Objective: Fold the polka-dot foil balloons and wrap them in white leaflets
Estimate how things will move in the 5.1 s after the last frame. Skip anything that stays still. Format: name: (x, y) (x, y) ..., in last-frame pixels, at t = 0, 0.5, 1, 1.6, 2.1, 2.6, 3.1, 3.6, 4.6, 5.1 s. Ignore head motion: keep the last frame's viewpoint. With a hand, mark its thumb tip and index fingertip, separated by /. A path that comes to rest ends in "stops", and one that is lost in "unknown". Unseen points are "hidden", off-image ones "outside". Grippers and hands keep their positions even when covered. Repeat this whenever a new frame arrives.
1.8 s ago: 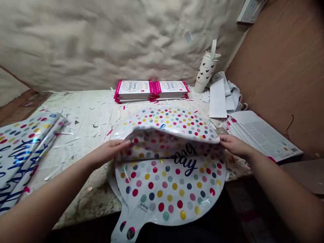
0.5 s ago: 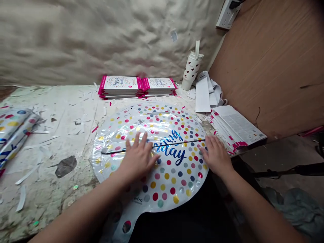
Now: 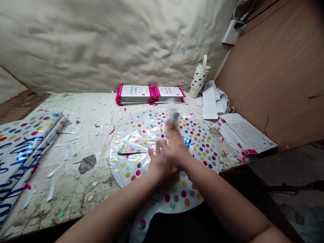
polka-dot foil birthday balloon: (159, 134) (143, 133) (146, 131) (150, 133) (146, 131) (192, 101) (159, 146) (159, 144) (186, 129) (176, 134)
right hand: (162, 141)/(169, 125) (129, 167)/(127, 149) (146, 161)/(138, 148) (171, 141)/(166, 136) (138, 149)/(138, 148) (203, 104)/(204, 101) (169, 162)/(163, 159) (171, 164)/(162, 163) (207, 121)/(209, 124) (211, 120)/(212, 120)

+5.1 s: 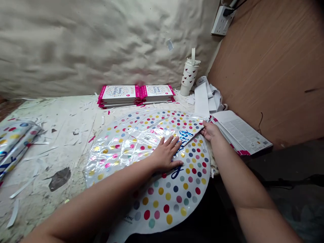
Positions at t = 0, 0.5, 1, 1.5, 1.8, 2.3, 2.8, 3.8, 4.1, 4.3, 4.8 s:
polka-dot foil birthday balloon: (165, 138) (157, 140) (144, 149) (142, 156) (134, 163) (142, 171) (138, 160) (153, 178) (156, 188) (156, 167) (148, 157)
right hand: (202, 120)/(203, 121) (153, 167)/(143, 157) (140, 190)/(136, 174) (145, 192)/(138, 187) (163, 177)/(153, 173) (176, 181)/(168, 183) (165, 146)/(169, 154) (173, 178)/(176, 155) (169, 185)/(156, 184) (166, 171)/(161, 173) (146, 161)/(147, 145)

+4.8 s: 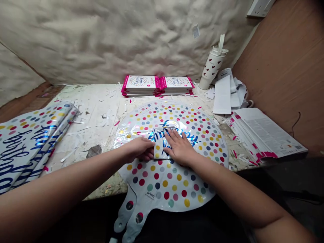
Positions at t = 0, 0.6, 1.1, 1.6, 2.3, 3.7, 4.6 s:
polka-dot foil birthday balloon: (166, 144) (163, 142) (154, 150) (165, 169) (220, 121) (172, 129) hidden
white printed leaflet sleeve with pink edges: (269, 130) (269, 130) (271, 130) (202, 170) (194, 159) (168, 164) (193, 181)
white printed leaflet sleeve with pink edges: hidden hidden hidden hidden (214, 170) (193, 157) (193, 157)
left hand: (157, 144)/(154, 149) (160, 147)/(161, 139) (147, 146)/(150, 140) (160, 161)/(168, 154) (197, 195)/(204, 174) (181, 147)/(181, 145) (166, 145)/(167, 148)
right hand: (164, 148)/(165, 133) (225, 123)/(232, 115) (251, 126)/(252, 126) (177, 136)/(173, 134) (225, 125)/(224, 120) (185, 143)/(185, 142) (193, 125)/(188, 130)

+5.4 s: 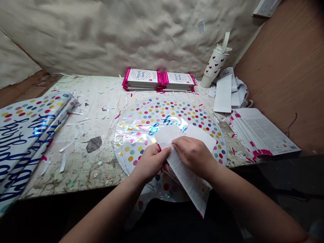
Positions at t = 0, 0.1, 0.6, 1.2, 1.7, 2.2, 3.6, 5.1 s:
white printed leaflet sleeve with pink edges: (186, 169) (186, 169) (176, 138) (164, 141) (165, 138) (168, 136) (198, 113) (142, 77)
left hand: (173, 148)/(171, 161) (174, 149)/(172, 161) (168, 147)/(169, 150) (152, 168)/(161, 161) (159, 160)/(166, 156) (164, 175)/(165, 180) (168, 125)/(166, 89) (179, 194)/(188, 191)
right hand: (176, 146)/(174, 147) (175, 146)/(174, 150) (194, 168)/(193, 142) (178, 167)/(171, 161) (177, 154)/(169, 151) (178, 155)/(168, 148) (210, 112)/(211, 105) unknown

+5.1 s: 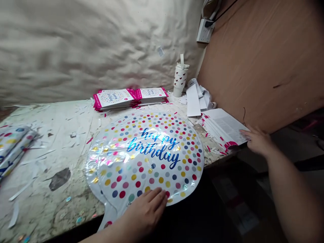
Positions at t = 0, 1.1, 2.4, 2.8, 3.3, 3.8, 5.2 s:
polka-dot foil birthday balloon: (152, 148) (151, 154) (149, 138) (148, 139) (148, 140) (129, 140) (141, 118)
left hand: (162, 207)/(171, 201) (102, 193)/(101, 166) (125, 159)/(126, 146) (135, 171)/(136, 155) (164, 168)/(157, 148) (143, 177)/(140, 176) (125, 172)/(121, 152)

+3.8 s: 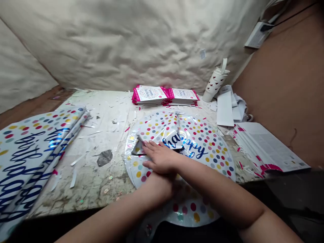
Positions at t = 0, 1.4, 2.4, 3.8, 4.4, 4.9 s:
polka-dot foil birthday balloon: (161, 135) (174, 116) (176, 158) (181, 154) (183, 151) (180, 152)
left hand: (179, 176)/(173, 173) (157, 165)/(154, 145) (155, 134)/(153, 135) unknown
right hand: (143, 165)/(141, 148) (191, 124)/(187, 121) (201, 172)/(188, 164) (200, 171)/(188, 164) (193, 172)/(183, 164) (209, 146)/(204, 145)

